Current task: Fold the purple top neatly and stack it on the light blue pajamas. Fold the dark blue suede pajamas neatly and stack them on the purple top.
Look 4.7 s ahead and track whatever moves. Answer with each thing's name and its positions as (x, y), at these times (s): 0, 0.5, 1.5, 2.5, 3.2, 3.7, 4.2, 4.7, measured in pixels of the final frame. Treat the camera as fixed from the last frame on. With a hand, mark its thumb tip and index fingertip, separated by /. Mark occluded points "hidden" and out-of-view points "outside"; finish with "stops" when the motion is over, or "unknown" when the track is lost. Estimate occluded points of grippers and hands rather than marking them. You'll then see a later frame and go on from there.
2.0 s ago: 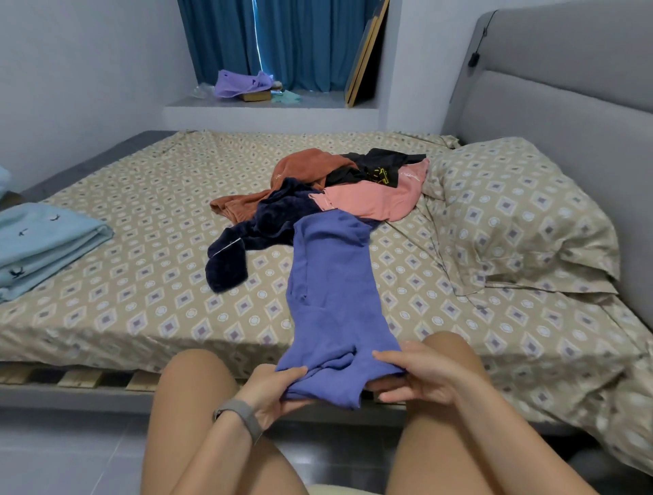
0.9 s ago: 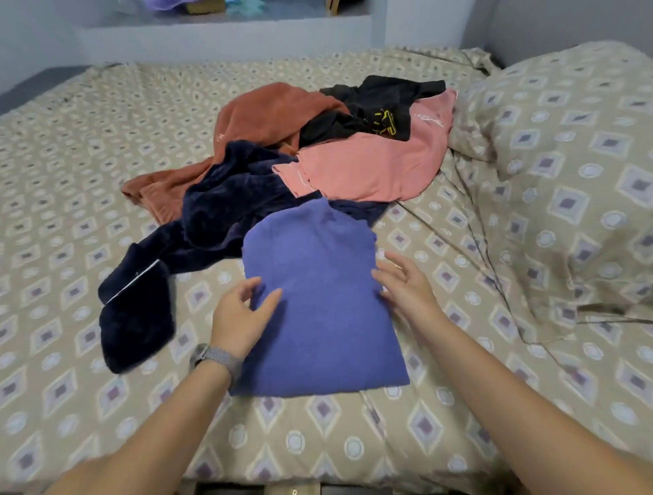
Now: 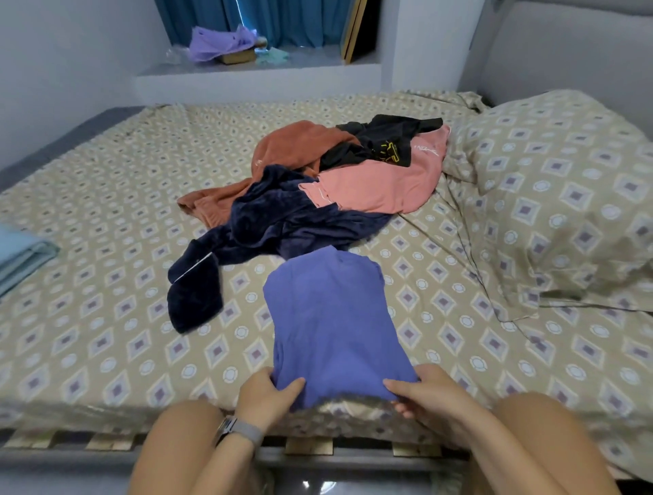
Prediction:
purple top: (334, 327) (337, 343) (153, 334) (24, 306) outside stops
dark blue suede pajama top: (270, 219) (270, 219) (270, 219) (270, 219) (270, 219) (263, 204) (265, 211) (150, 101)
left hand: (302, 375)/(288, 382) (312, 302)/(302, 300) (13, 271)/(24, 267) outside (71, 230)/(71, 233) (234, 228)/(223, 228) (255, 218)/(256, 226) (100, 106)/(114, 103)
right hand: (386, 383)/(391, 395) (355, 299)/(368, 312) (90, 252)/(93, 244) outside (104, 231)/(113, 229) (246, 210)/(285, 193) (282, 219)/(286, 212) (170, 120)/(169, 128)

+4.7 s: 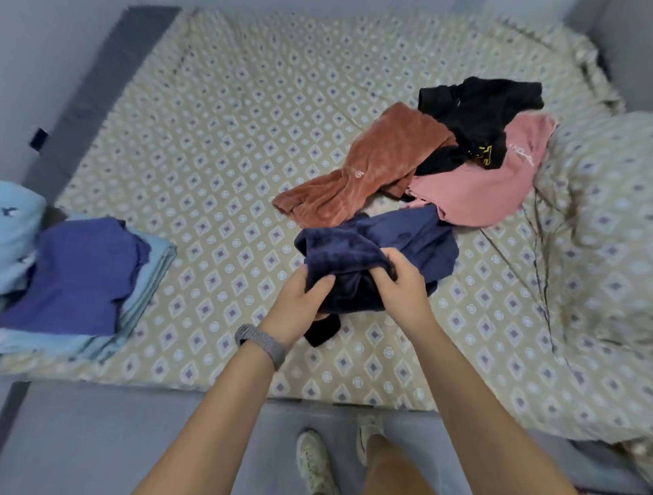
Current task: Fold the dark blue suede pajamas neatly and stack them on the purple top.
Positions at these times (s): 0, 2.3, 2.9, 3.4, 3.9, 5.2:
left hand: (331, 271)/(337, 261) outside outside (610, 72)/(580, 75) outside outside

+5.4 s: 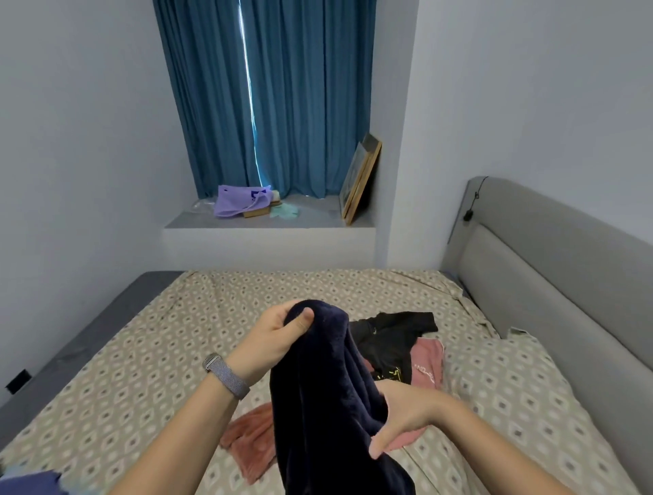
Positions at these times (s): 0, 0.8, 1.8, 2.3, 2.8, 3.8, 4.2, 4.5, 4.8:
dark blue suede pajama top: (326, 408) (292, 424) outside outside (368, 446) outside outside outside outside
left hand: (325, 311)/(328, 314) (226, 301)/(238, 310) (252, 390)/(255, 388) (302, 422)/(301, 415) (349, 386)/(335, 365) (337, 474)/(331, 453) outside outside outside
right hand: (366, 452)/(341, 407) (408, 439)/(415, 426) (439, 436)/(440, 443) (443, 433)/(446, 439) (401, 387)/(414, 376) (371, 493)/(376, 465) outside outside outside

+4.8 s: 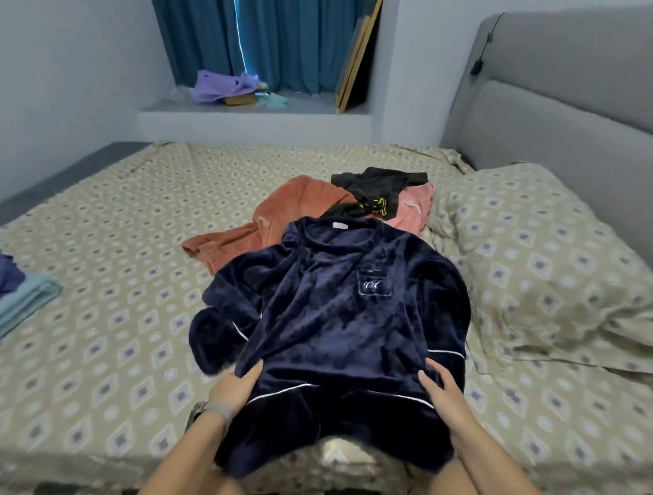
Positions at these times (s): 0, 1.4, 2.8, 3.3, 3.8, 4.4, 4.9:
dark blue suede pajama top: (337, 327) (343, 354) (342, 361) (348, 367) (346, 359) (348, 374) (350, 365)
left hand: (268, 357)/(262, 366) (281, 456)/(274, 407) (198, 453)/(220, 408) (259, 483)/(257, 460) (226, 414)/(228, 411) (246, 426)/(239, 447) (253, 406)/(232, 388)
right hand: (417, 371)/(423, 359) (418, 486)/(417, 413) (525, 452)/(509, 414) (468, 473)/(479, 409) (507, 422)/(502, 417) (458, 412)/(471, 427) (454, 371)/(464, 394)

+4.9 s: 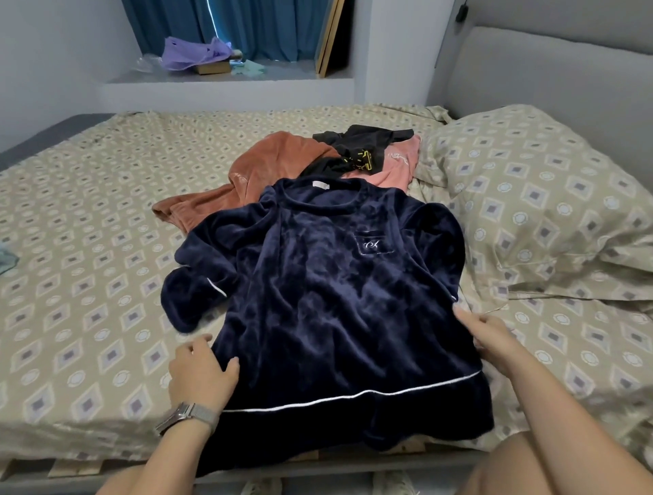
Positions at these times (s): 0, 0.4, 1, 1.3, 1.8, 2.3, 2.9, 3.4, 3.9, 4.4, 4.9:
dark blue suede pajama top: (337, 311) (334, 303) (325, 299) (322, 300) (316, 300) (324, 303) (319, 289) (317, 285) (326, 281) (326, 301) (321, 288)
left hand: (234, 359)/(210, 343) (346, 345)/(343, 322) (293, 294)/(310, 310) (301, 283)/(300, 294) (312, 325)/(333, 300) (366, 314)/(356, 344) (373, 335)/(355, 324) (377, 341)/(378, 316) (390, 336)/(385, 296) (346, 309)/(343, 304) (189, 290)/(164, 320)
right hand: (447, 309)/(459, 332) (445, 283)/(446, 290) (360, 334)/(353, 350) (365, 290)/(358, 277) (378, 268)/(397, 243) (395, 259)/(407, 261) (384, 215)/(388, 214) (402, 211)/(424, 210) (433, 261)/(434, 237) (412, 321)/(428, 312) (260, 273)/(259, 278)

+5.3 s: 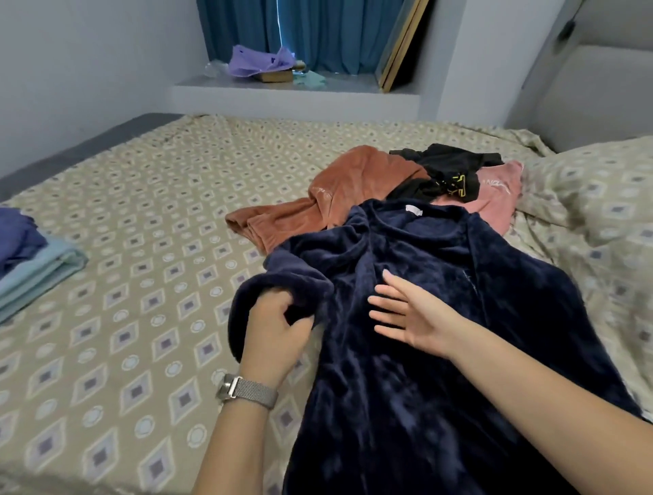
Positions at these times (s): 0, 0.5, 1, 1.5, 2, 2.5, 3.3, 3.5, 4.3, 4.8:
dark blue suede pajama top: (428, 347) (456, 367) (451, 365) (436, 322) (427, 329) (414, 313) (436, 326) (445, 340) (478, 379) (474, 378)
left hand: (312, 302)/(322, 298) outside/(420, 485) (367, 373)/(338, 363) (365, 320)/(343, 338) (303, 305)/(317, 300) (322, 309)/(329, 294) (380, 343)/(381, 316) (357, 348)/(355, 344) (402, 410)/(384, 380) (357, 411)/(306, 379)
right hand: (380, 276)/(370, 294) (361, 395)/(376, 381) (396, 424)/(400, 406) (311, 300)/(310, 317) (347, 251)/(334, 276) (313, 239)/(336, 226) (377, 261)/(372, 268) (379, 327)/(372, 341) (406, 436)/(413, 377) (406, 428)/(413, 412)

